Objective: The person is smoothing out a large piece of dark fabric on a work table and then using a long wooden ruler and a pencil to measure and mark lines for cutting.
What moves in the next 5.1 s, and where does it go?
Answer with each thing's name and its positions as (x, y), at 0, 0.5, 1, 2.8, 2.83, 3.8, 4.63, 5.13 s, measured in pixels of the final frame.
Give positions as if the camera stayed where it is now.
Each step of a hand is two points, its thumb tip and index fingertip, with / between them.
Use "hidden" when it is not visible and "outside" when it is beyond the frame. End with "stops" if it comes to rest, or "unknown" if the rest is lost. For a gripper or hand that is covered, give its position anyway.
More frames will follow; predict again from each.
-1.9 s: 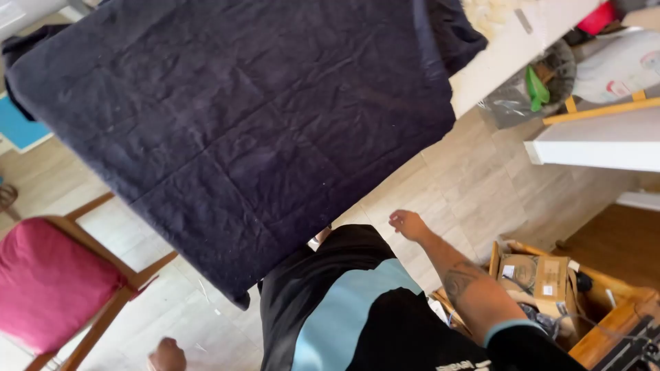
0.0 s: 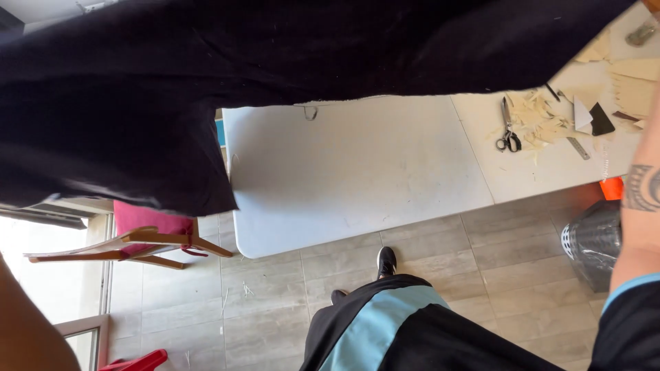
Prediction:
large dark navy fabric: hidden hidden (314, 135) (333, 192) (332, 188) (381, 185) hidden hidden

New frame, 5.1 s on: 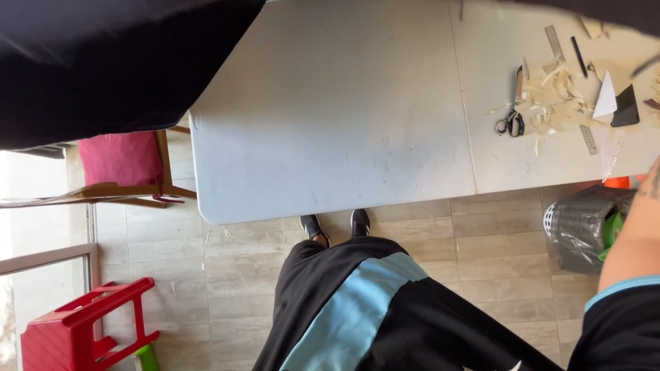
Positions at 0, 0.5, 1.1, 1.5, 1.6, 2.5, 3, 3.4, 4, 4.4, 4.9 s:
large dark navy fabric: hidden (326, 134) (345, 168) (362, 149) (362, 149) (343, 142) (342, 145) (344, 125) (383, 154) (334, 101) (342, 136)

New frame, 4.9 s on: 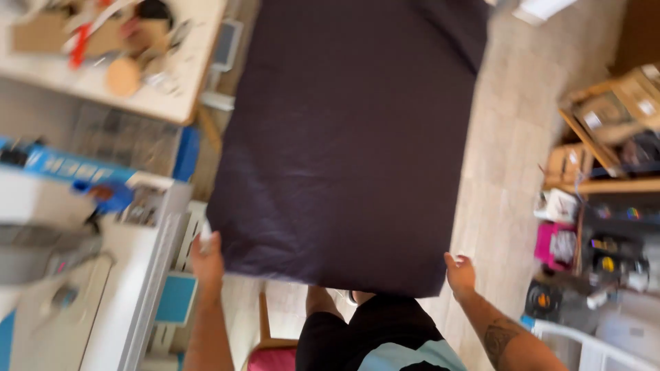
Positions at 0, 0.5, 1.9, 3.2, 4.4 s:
large dark navy fabric: (345, 144) (351, 141) (389, 153) stops
long wooden ruler: (209, 129) (209, 129) (209, 129) (225, 109) (514, 132)
left hand: (216, 230)/(201, 231) (241, 236)/(232, 237) (264, 219)/(256, 224) (245, 204)/(237, 203) (358, 277)/(346, 278)
right hand: (444, 251)/(453, 255) (470, 246)/(460, 259) (334, 165)/(355, 139) (343, 168)/(358, 146) (421, 291)/(414, 284)

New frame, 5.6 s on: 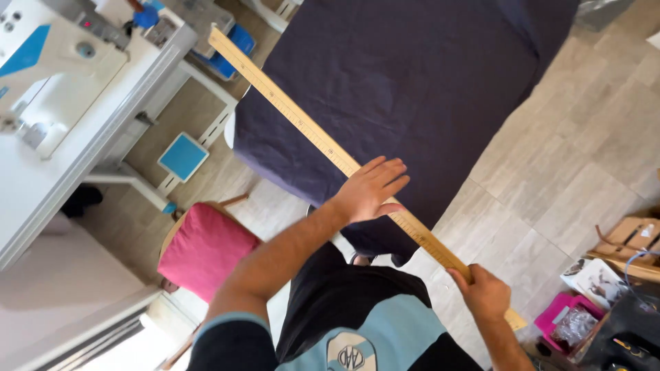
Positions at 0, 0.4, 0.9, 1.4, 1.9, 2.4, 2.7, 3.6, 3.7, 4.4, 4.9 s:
large dark navy fabric: (397, 103) (397, 103) (397, 103) (386, 123) (363, 135) (374, 136) (367, 81) stops
long wooden ruler: (366, 180) (389, 242) (422, 212) (412, 178) (430, 187) (399, 188) (386, 217) (399, 127) (393, 127) (422, 104) (414, 125)
left hand: (397, 206)/(397, 174) (220, 178)/(220, 175) (175, 205)/(161, 184) (244, 156)/(242, 160) (207, 118)/(215, 118) (257, 148)/(241, 124) (285, 156)/(265, 126) (397, 180)/(382, 188) (399, 179)/(384, 188) (446, 96)/(430, 83) (520, 74)/(504, 72)
right hand: (450, 272)/(470, 280) (516, 289)/(540, 301) (512, 275)/(518, 294) (488, 304)/(480, 332) (458, 311)/(444, 340) (462, 318)/(460, 343) (466, 307)/(476, 336) (613, 294)/(606, 290) (611, 282)/(605, 280) (653, 111)/(647, 115) outside

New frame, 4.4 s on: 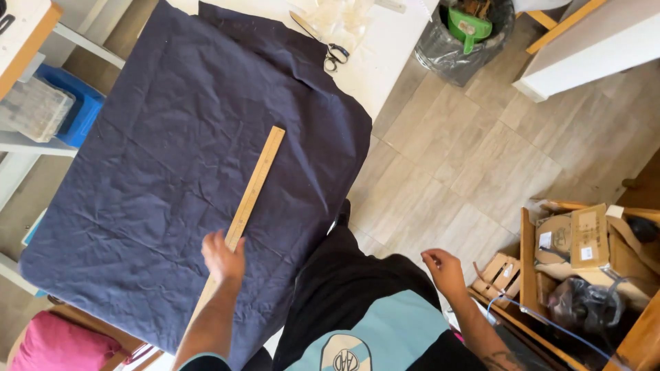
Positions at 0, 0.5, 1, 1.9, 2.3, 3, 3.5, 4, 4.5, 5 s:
large dark navy fabric: (196, 175) (196, 175) (196, 175) (196, 175) (254, 202) (246, 137) (262, 111) (264, 115) (231, 146) (231, 146)
long wooden ruler: (235, 235) (242, 209) stops
black marking pencil: hidden outside outside (277, 1) outside (256, 17) outside outside (368, 122) (334, 192)
black-handled scissors: (325, 47) (325, 47) (325, 47) (325, 47) (323, 28) (308, 13) hidden hidden hidden hidden
left hand: (243, 242)/(222, 234) (317, 210)/(305, 206) (378, 127)/(363, 124) (352, 85)/(329, 94) (336, 111)/(327, 117) (380, 110)/(359, 115) (368, 123)/(368, 117) (404, 106)/(407, 101) (441, 197)/(441, 201) (436, 275)/(434, 277)
right hand: (423, 256)/(422, 256) (405, 118)/(401, 116) (406, 31)/(403, 33) (285, 5)/outside outside (260, 41)/(264, 27) outside outside (370, 122)/(366, 122) (339, 197)/(338, 186)

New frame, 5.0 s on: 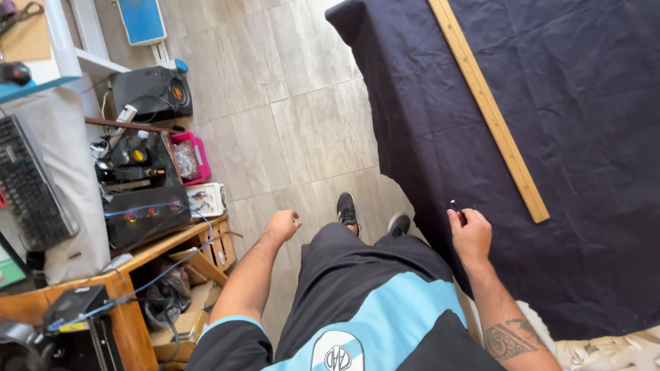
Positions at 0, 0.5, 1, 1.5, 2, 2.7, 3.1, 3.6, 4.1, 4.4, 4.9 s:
large dark navy fabric: (526, 155) (526, 155) (526, 155) (526, 155) (526, 155) (526, 155) (526, 155) (516, 107) (525, 125) (537, 127) (587, 115)
long wooden ruler: (480, 93) (463, 88) (451, 102) (447, 115) (429, 136) (425, 125) (437, 130) (444, 141) stops
black marking pencil: (457, 210) (503, 112) (490, 85) (483, 79) (474, 127) (479, 158) (498, 224) (599, 341) (603, 359) (605, 367) (550, 279)
left hand: (301, 224)/(297, 219) (304, 168)/(301, 167) (309, 91)/(306, 89) outside (403, 23)/(419, 20) (410, 51)/(432, 45) (431, 86)/(458, 80) (531, 150)/(562, 131) (608, 205)/(657, 173) (607, 207)/outside (559, 144)/(580, 112)
right hand: (450, 211)/(459, 218) (489, 123)/(508, 112) (476, 111)/(494, 100) (471, 107)/(491, 96) (458, 150)/(477, 142) (473, 169)/(478, 169) (478, 228)/(490, 234) (579, 325)/(581, 337) (576, 338)/(576, 346) (577, 347)/(575, 356) (525, 279)/(540, 281)

